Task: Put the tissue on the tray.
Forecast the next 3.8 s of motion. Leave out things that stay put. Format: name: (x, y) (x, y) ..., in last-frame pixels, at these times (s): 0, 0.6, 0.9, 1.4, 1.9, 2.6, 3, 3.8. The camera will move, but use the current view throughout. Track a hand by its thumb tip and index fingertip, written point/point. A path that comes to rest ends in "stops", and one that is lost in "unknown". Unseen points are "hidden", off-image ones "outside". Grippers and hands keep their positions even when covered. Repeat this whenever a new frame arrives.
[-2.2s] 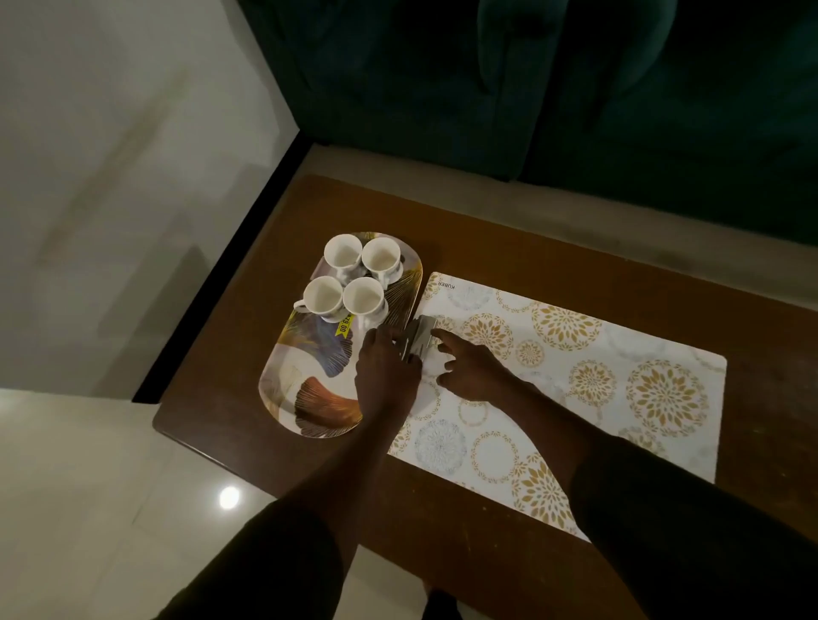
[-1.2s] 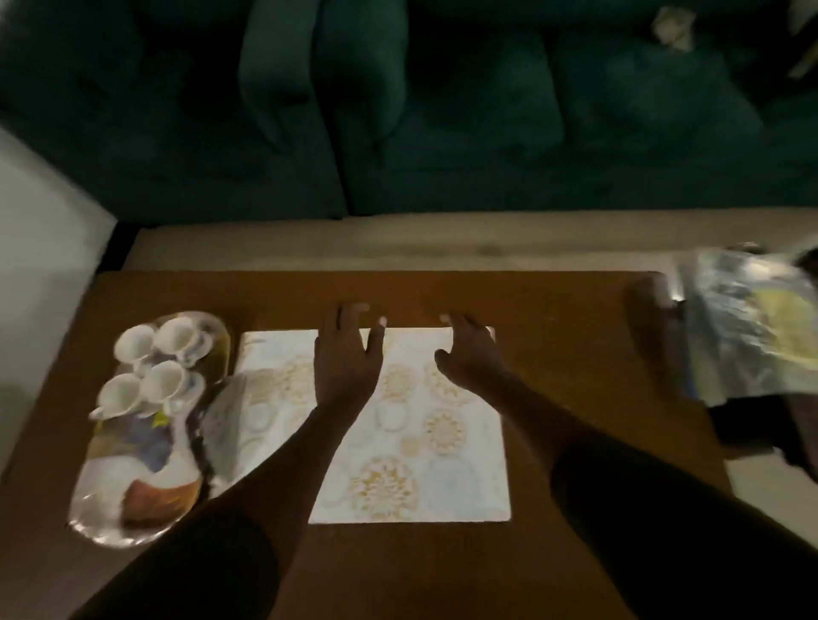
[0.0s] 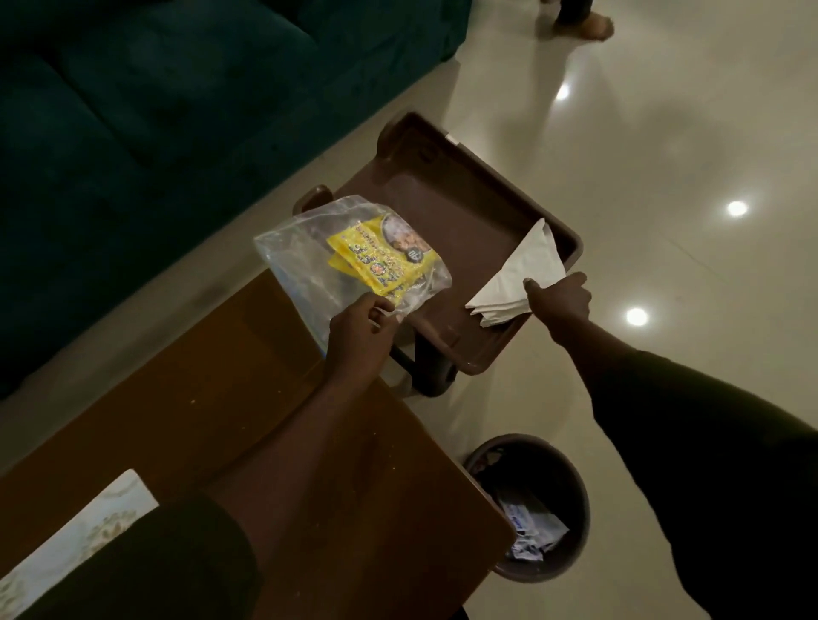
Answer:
folded white tissues: (521, 275) (520, 283) (469, 259) (200, 358) outside outside outside outside
left hand: (394, 314)/(391, 312) (368, 325)/(367, 320) (383, 313)/(371, 301) (204, 397)/(200, 374) outside outside outside outside
right hand: (527, 280)/(568, 283) (544, 288)/(559, 287) (491, 242)/(499, 237) (190, 374)/(201, 333) outside outside outside outside

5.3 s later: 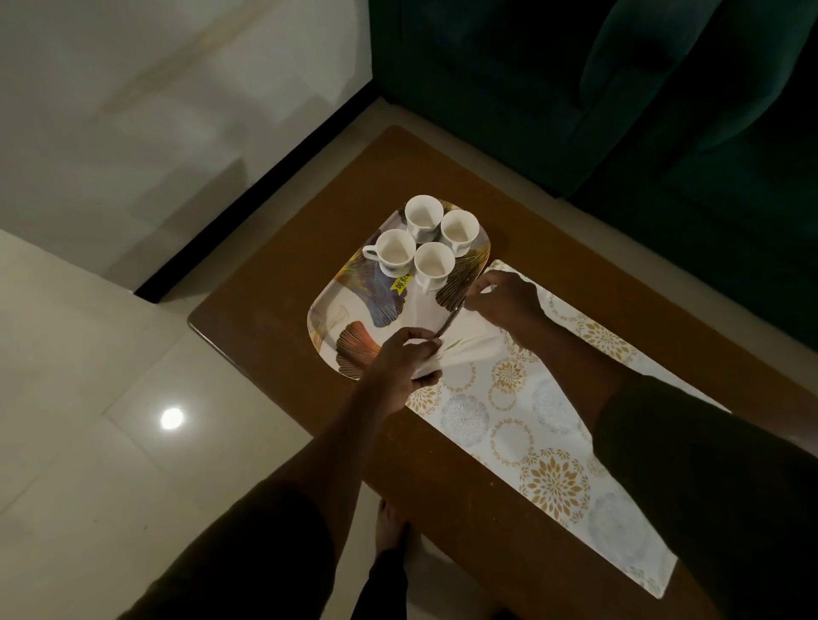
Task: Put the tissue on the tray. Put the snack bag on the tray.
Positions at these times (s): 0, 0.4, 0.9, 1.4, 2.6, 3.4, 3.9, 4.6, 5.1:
folded white tissues: (465, 343) (462, 339) (462, 335) (454, 326) stops
left hand: (441, 346)/(440, 341) (435, 348)/(437, 341) (433, 351)/(433, 353) (461, 367)/(426, 332) (580, 336)/(569, 335) outside outside outside outside
right hand: (466, 298)/(471, 292) (459, 294)/(484, 284) (461, 292)/(483, 281) (467, 284)/(478, 285) (645, 339)/(642, 338) outside outside outside outside

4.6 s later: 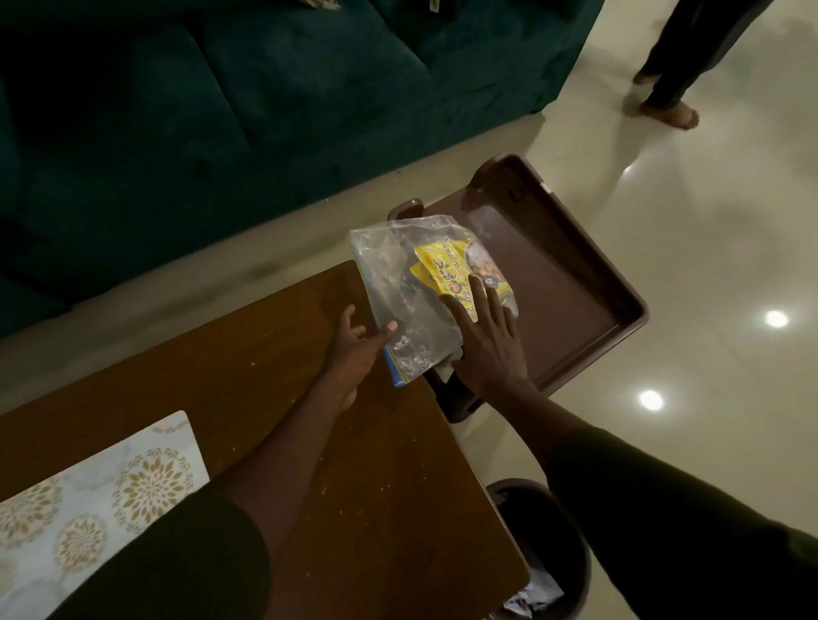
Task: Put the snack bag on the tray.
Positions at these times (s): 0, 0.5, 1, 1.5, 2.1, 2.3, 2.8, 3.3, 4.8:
clear zip bag with blue seal: (424, 291) (429, 283) (429, 191) (189, 311) (64, 487) (82, 488) (209, 455) (260, 460) (219, 449)
yellow snack packet: (463, 272) (462, 269) (443, 257) (216, 388) (46, 572) (71, 570) (132, 565) (206, 544) (166, 498)
yellow snack packet: (424, 272) (423, 268) hidden hidden hidden hidden hidden hidden (93, 530)
left hand: (393, 322)/(352, 304) (386, 287)/(384, 295) (331, 270)/(344, 279) (16, 356)/(116, 353) outside outside (107, 490)/(117, 478) (166, 472)/(160, 442) (33, 531)/outside
right hand: (448, 356)/(447, 290) (456, 322)/(431, 296) (436, 179)/(436, 173) (176, 365)/(153, 332) outside outside (177, 427)/(172, 449) (90, 473)/(148, 458) (148, 434)/(139, 397)

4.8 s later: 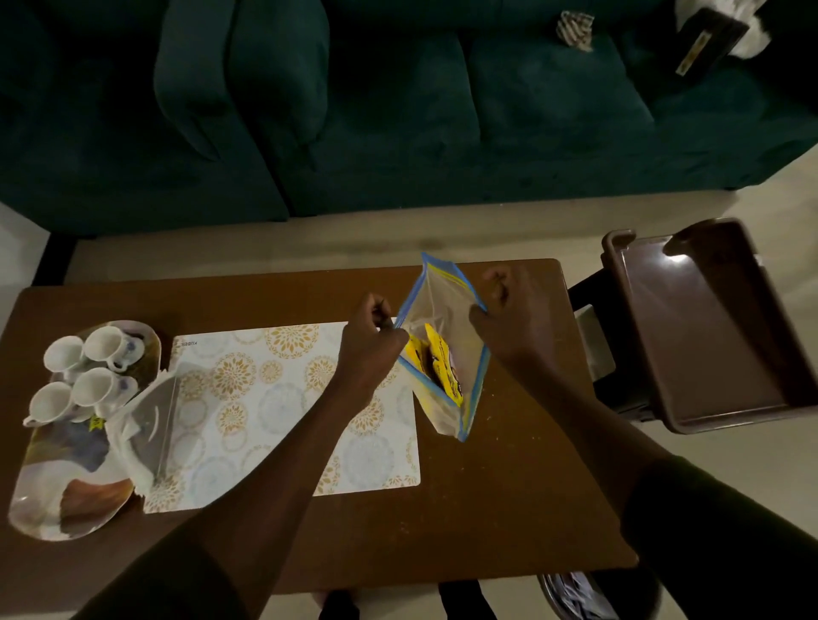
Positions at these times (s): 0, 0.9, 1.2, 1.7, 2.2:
clear zip bag with blue seal: (442, 352) (454, 372) (459, 354) (457, 356) (462, 386)
yellow snack packet: (442, 360) (444, 381) (443, 365) (460, 371) (451, 380)
yellow snack packet: (417, 355) (418, 366) (416, 355) (435, 353) (421, 342)
left hand: (401, 338)/(390, 322) (416, 344)/(405, 322) (392, 349)/(387, 323) (404, 323)/(395, 317) (432, 386)/(428, 338)
right hand: (482, 312)/(487, 287) (427, 340)/(434, 340) (422, 361)/(464, 324) (455, 366)/(463, 353) (462, 317)/(449, 307)

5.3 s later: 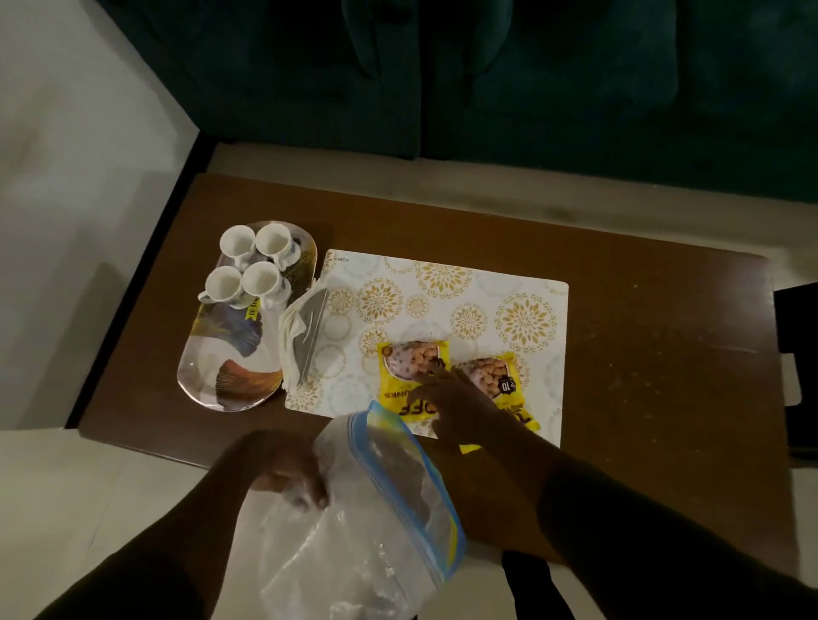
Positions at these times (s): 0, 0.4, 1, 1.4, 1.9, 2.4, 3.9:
clear zip bag with blue seal: hidden (451, 400) (525, 353) (558, 327) (552, 332) (583, 322) outside

